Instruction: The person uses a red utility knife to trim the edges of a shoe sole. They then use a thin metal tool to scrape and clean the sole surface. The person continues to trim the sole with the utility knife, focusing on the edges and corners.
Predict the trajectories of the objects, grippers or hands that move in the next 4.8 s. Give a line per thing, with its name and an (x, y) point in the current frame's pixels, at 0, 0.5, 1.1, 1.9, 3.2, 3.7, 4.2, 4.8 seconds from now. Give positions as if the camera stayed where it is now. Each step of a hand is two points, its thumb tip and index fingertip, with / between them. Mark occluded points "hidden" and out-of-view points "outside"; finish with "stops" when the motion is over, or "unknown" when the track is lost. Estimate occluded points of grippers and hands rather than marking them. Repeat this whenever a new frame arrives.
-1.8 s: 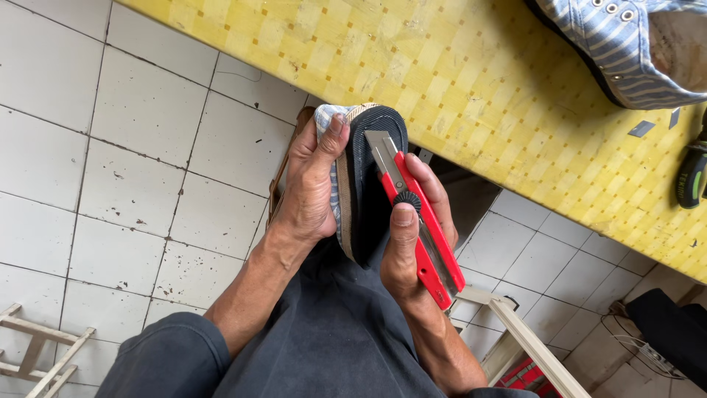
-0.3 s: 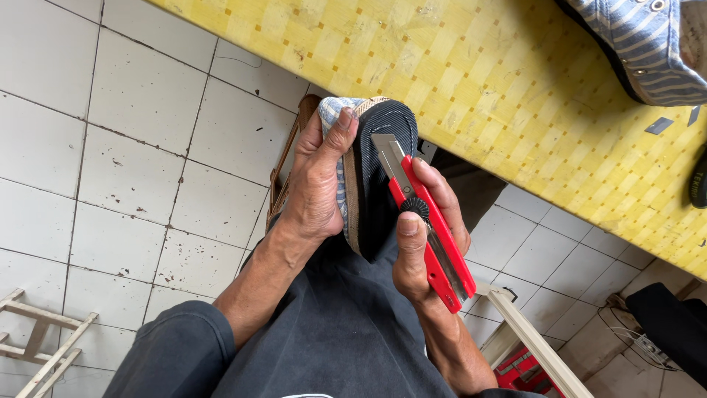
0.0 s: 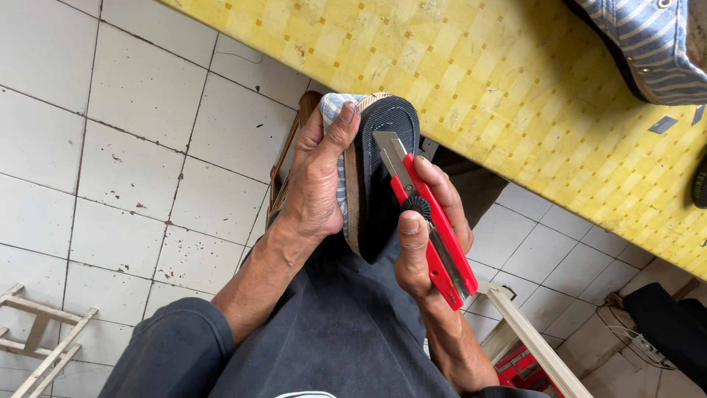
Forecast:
blue striped canvas shoe with black sole: (369, 174) (371, 175) (374, 178) (375, 179) (376, 186) (395, 265) (402, 296) (395, 291)
red utility knife: (425, 219) (428, 214) (434, 212) (436, 221) (436, 245) (508, 215) (482, 210) (470, 207)
left hand: (350, 109)/(361, 110) (351, 104)/(359, 104) (349, 100)/(358, 103) (351, 98)/(359, 93) (351, 98)/(362, 88) (390, 173)/(415, 191) (413, 277)/(389, 219) (379, 239)/(375, 240)
right hand: (404, 215)/(420, 163) (402, 210)/(419, 155) (415, 213)/(425, 159) (423, 228)/(422, 176) (420, 251)/(420, 200) (521, 218)/(507, 164) (504, 209)/(469, 160) (491, 204)/(456, 159)

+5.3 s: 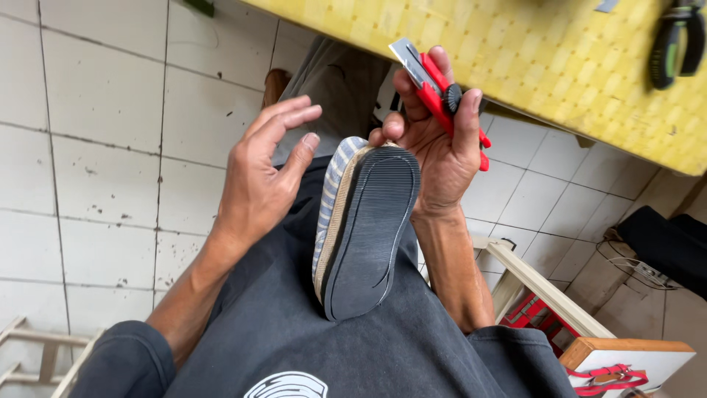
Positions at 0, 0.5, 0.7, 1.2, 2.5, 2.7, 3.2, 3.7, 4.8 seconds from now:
blue striped canvas shoe with black sole: (367, 227) (338, 273) (341, 280) (369, 262) (368, 202) (376, 192) (367, 194) (366, 189) (362, 183)
red utility knife: (444, 99) (428, 146) (427, 170) (447, 140) (434, 92) (438, 87) (419, 90) (421, 86) (422, 80)
left hand: (314, 137)/(319, 111) (374, 356)/(360, 267) (378, 324)/(358, 253) (391, 282)/(370, 288) (308, 46)/(314, 41) (411, 213)/(385, 154) (386, 183)/(381, 167) (380, 178)/(381, 164) (343, 195)/(328, 199)
right hand: (475, 97)/(433, 52) (439, 130)/(403, 100) (437, 152)/(387, 130) (458, 127)/(421, 101) (452, 78)/(414, 48) (462, 73)/(415, 42) (439, 71)/(397, 38) (439, 68)/(398, 37) (441, 66)/(403, 36)

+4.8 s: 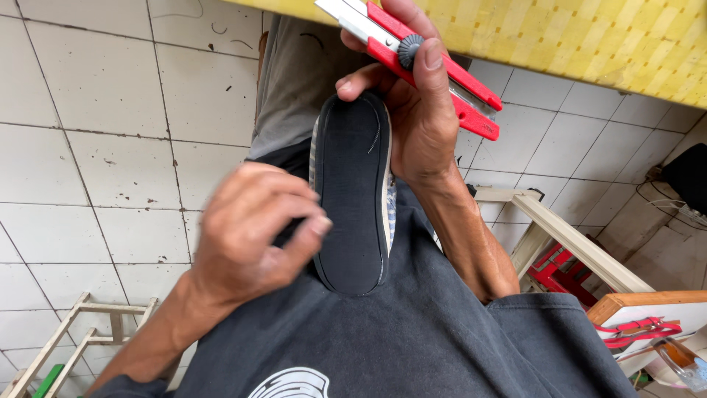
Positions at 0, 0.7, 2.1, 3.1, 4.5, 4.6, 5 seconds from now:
blue striped canvas shoe with black sole: (352, 191) (348, 211) (344, 205) (343, 199) (355, 139) (331, 95) (288, 53)
red utility knife: (414, 64) (418, 72) (422, 69) (417, 71) outside outside outside
left hand: (328, 214)/(314, 218) (369, 144)/(364, 136) (402, 156)/(331, 109) (326, 91)/(320, 92) (349, 177)/(320, 107) (323, 141)/(280, 72) (290, 67)/(236, 30)
right hand: (433, 49)/(388, 6) (439, 52)/(390, 5) (440, 48)/(396, 2) (434, 50)/(392, 6) outside outside outside

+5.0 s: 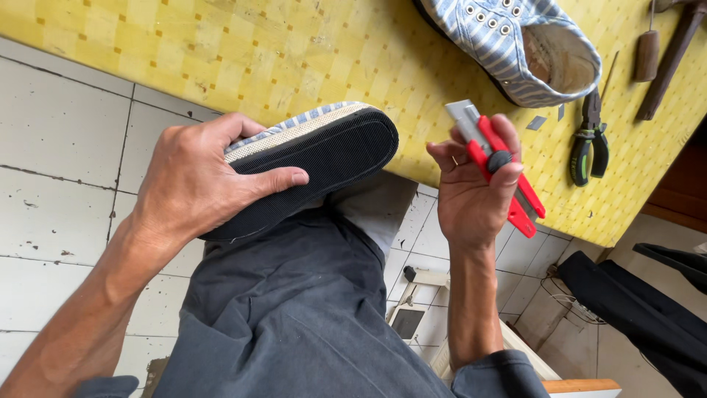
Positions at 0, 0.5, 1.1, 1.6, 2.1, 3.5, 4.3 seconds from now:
red utility knife: (496, 166) (470, 164) (463, 163) (459, 167) (455, 173) (429, 203) (418, 195)
right hand: (516, 169)/(493, 120) (469, 169)/(452, 128) (452, 176)/(440, 138) (444, 179)/(437, 142) (442, 188)/(438, 149) (410, 208)/(425, 174) (392, 199)/(410, 170)

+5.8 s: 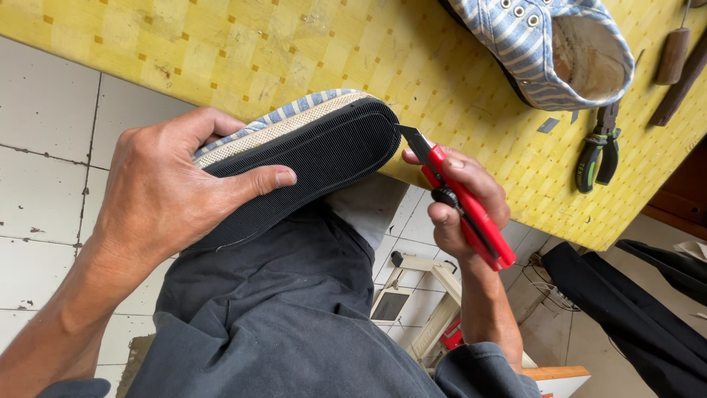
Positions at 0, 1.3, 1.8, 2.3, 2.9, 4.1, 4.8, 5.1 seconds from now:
blue striped canvas shoe with black sole: (294, 165) (296, 164) (301, 165) (321, 201) (322, 202) (255, 97) (249, 88) (249, 87)
red utility knife: (457, 197) (471, 184) (521, 181) (465, 168) (447, 153) (468, 111) (449, 83) (511, 38)
left hand: (290, 176)/(246, 145) (291, 177)/(247, 146) (295, 171)/(254, 149) (325, 223)/(268, 202) (323, 227)/(279, 203) (291, 136)/(260, 103) stops
right hand: (438, 213)/(447, 166) (457, 202)/(456, 159) (538, 191)/(520, 144) (418, 192)/(421, 156) (420, 150)/(422, 162) (421, 126)/(432, 81) (406, 85)/(414, 69) (463, 41)/(460, 13)

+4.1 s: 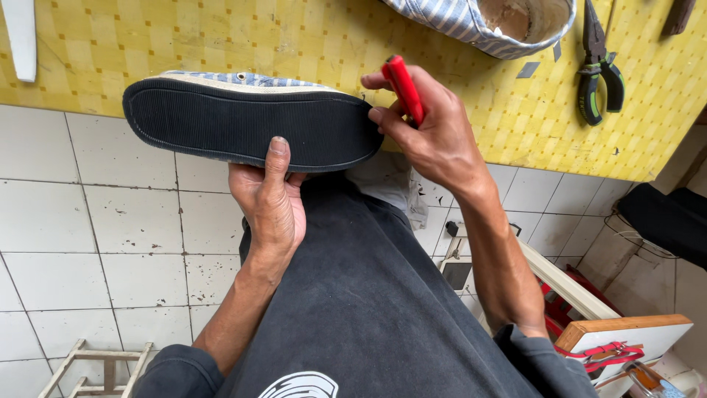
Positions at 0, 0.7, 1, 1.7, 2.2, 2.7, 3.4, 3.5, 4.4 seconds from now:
blue striped canvas shoe with black sole: (254, 122) (250, 116) (249, 115) (248, 114) (246, 114) (245, 114) (248, 113) (250, 113) (265, 135)
red utility knife: (405, 92) (378, 77) (406, 35) (380, 72) (357, 79) (388, 26) (506, 174) (494, 177) (432, 174)
left hand: (282, 143)/(261, 124) (283, 140)/(260, 122) (283, 140)/(260, 123) (280, 136)/(257, 118) (280, 137)/(257, 119) (279, 136)/(259, 122) (265, 129)/(256, 118) (225, 133)/(253, 117) (250, 161)/(257, 136)
right hand: (373, 112)/(371, 77) (349, 87)/(350, 75) (375, 47)/(364, 30) (344, 98)/(346, 65) (341, 95)/(345, 76) (327, 61)/(344, 24) (490, 157)/(493, 149) (480, 159)/(480, 152) (409, 174)/(407, 150)

